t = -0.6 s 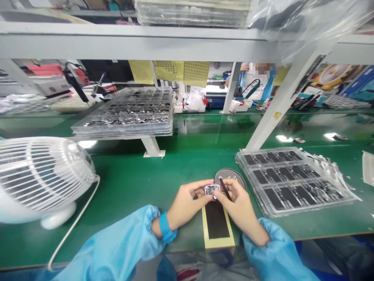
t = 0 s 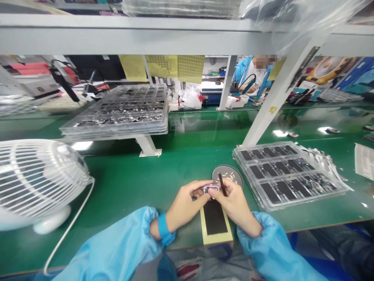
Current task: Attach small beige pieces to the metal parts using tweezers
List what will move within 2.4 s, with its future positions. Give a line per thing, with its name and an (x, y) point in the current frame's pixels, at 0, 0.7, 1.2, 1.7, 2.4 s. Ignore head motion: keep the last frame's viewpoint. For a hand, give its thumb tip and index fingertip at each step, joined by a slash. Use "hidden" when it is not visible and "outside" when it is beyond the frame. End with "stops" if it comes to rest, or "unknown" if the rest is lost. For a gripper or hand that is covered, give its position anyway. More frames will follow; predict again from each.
small metal part: (211, 188) (207, 190) (204, 189) (203, 190) (191, 142)
black tweezers: (222, 184) (225, 182) (220, 188) (218, 189) (238, 182)
left hand: (212, 194)/(213, 183) (211, 193)/(212, 186) (206, 192)/(211, 184) (205, 192)/(211, 185) (192, 147)/(188, 139)
right hand: (209, 189)/(215, 192) (215, 185)/(215, 182) (212, 190)/(212, 189) (212, 191)/(213, 190) (238, 184)/(231, 174)

